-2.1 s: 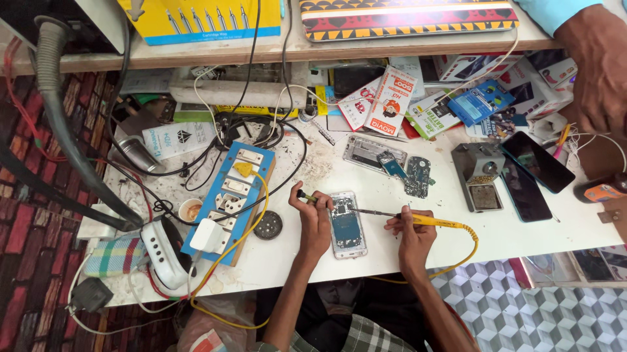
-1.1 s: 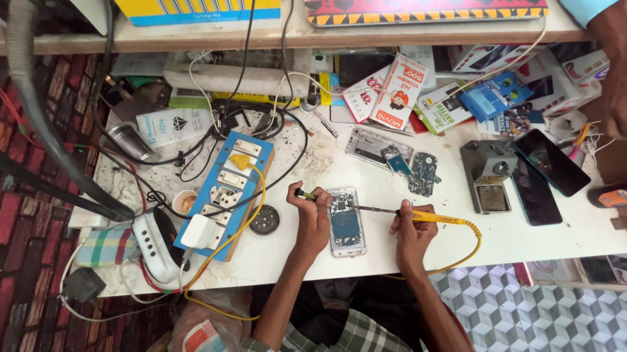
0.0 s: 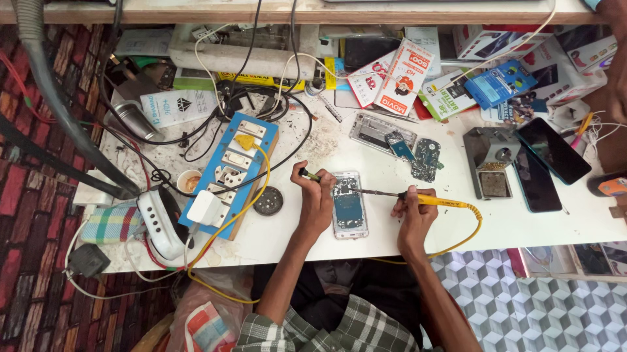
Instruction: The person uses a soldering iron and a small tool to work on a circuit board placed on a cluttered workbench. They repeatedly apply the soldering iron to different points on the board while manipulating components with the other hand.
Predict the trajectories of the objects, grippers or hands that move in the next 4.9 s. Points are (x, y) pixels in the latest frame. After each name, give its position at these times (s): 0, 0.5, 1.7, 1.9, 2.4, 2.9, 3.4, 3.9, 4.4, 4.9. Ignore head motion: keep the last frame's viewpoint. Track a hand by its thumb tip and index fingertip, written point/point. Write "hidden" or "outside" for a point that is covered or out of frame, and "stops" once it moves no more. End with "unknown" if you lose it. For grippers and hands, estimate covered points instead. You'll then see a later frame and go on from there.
yellow soldering iron: (419, 198) (420, 196) (419, 200) (419, 200) (415, 204) (414, 210) (425, 204) (420, 198) stops
small green and black screwdriver: (312, 177) (314, 176) (317, 173) (314, 172) (317, 164) (319, 159) (318, 167) stops
left hand: (327, 174)/(313, 164) (327, 180)/(304, 159) (328, 177)/(313, 159) (327, 172)/(311, 157) (327, 166)/(315, 148) (330, 163)/(318, 143) (328, 167)/(314, 148) (328, 169)/(316, 153) stops

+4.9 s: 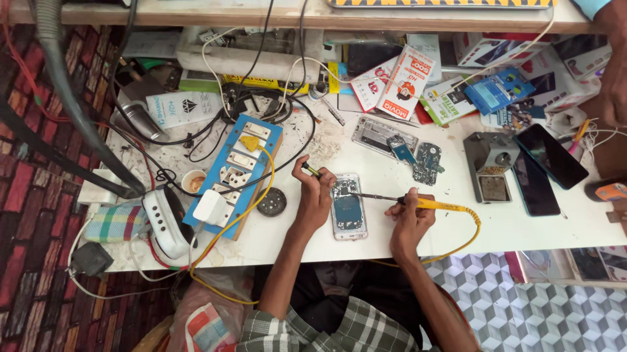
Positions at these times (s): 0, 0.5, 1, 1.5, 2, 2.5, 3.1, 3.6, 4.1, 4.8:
yellow soldering iron: (419, 202) (421, 200) (418, 201) (418, 202) (417, 202) (418, 202) (418, 203) (419, 204) (418, 204) (432, 202)
right hand: (415, 190)/(410, 201) (416, 188)/(408, 195) (413, 189)/(405, 196) (414, 189)/(405, 197) (412, 189)/(405, 197) (414, 189)/(406, 199) (414, 189)/(407, 201) (414, 190)/(407, 203) (413, 190)/(407, 203) (431, 188)/(424, 202)

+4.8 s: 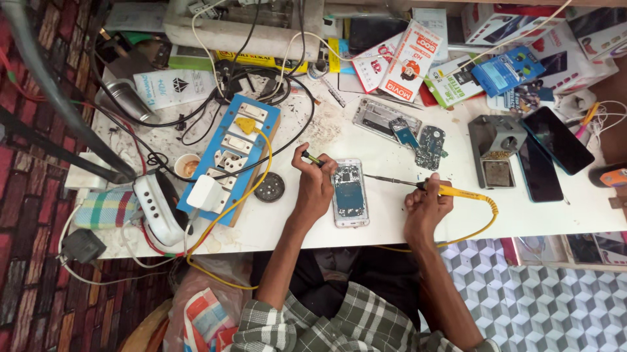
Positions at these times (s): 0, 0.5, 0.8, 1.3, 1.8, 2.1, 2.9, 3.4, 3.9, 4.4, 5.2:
yellow soldering iron: (439, 189) (432, 190) (428, 191) (426, 187) (427, 188) (425, 188) (420, 187) (432, 185) (424, 187) stops
left hand: (328, 163)/(311, 146) (329, 162)/(313, 145) (328, 161)/(315, 140) (324, 161)/(311, 145) (325, 160)/(310, 146) (325, 161)/(310, 147) (331, 164)/(318, 144) (332, 164)/(322, 155) (330, 165)/(322, 152) stops
right hand: (438, 174)/(431, 188) (429, 176)/(422, 188) (424, 176)/(418, 190) (422, 174)/(415, 186) (422, 175)/(416, 186) (420, 175)/(415, 184) (415, 173)/(410, 183) (429, 169)/(420, 181) (420, 173)/(415, 182) stops

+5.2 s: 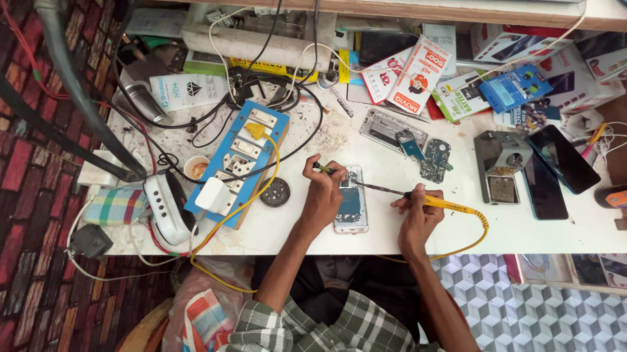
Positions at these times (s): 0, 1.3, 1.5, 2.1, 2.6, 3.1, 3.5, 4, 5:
small green and black screwdriver: (325, 169) (320, 168) (321, 167) (321, 167) (320, 167) (320, 170) (313, 167) (314, 170) (318, 172)
left hand: (334, 174)/(325, 159) (331, 171)/(320, 157) (332, 170)/(321, 156) (331, 172)/(321, 156) (332, 172)/(320, 155) (331, 176)/(320, 158) (327, 168)/(311, 155) stops

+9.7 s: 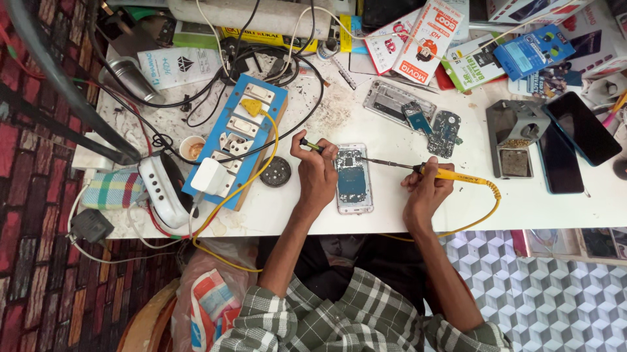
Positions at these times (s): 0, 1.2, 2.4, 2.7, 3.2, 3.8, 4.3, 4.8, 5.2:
right hand: (435, 158)/(429, 171) (430, 162)/(426, 173) (423, 166)/(422, 173) (422, 166)/(420, 173) (432, 163)/(430, 172) (434, 159)/(429, 168) stops

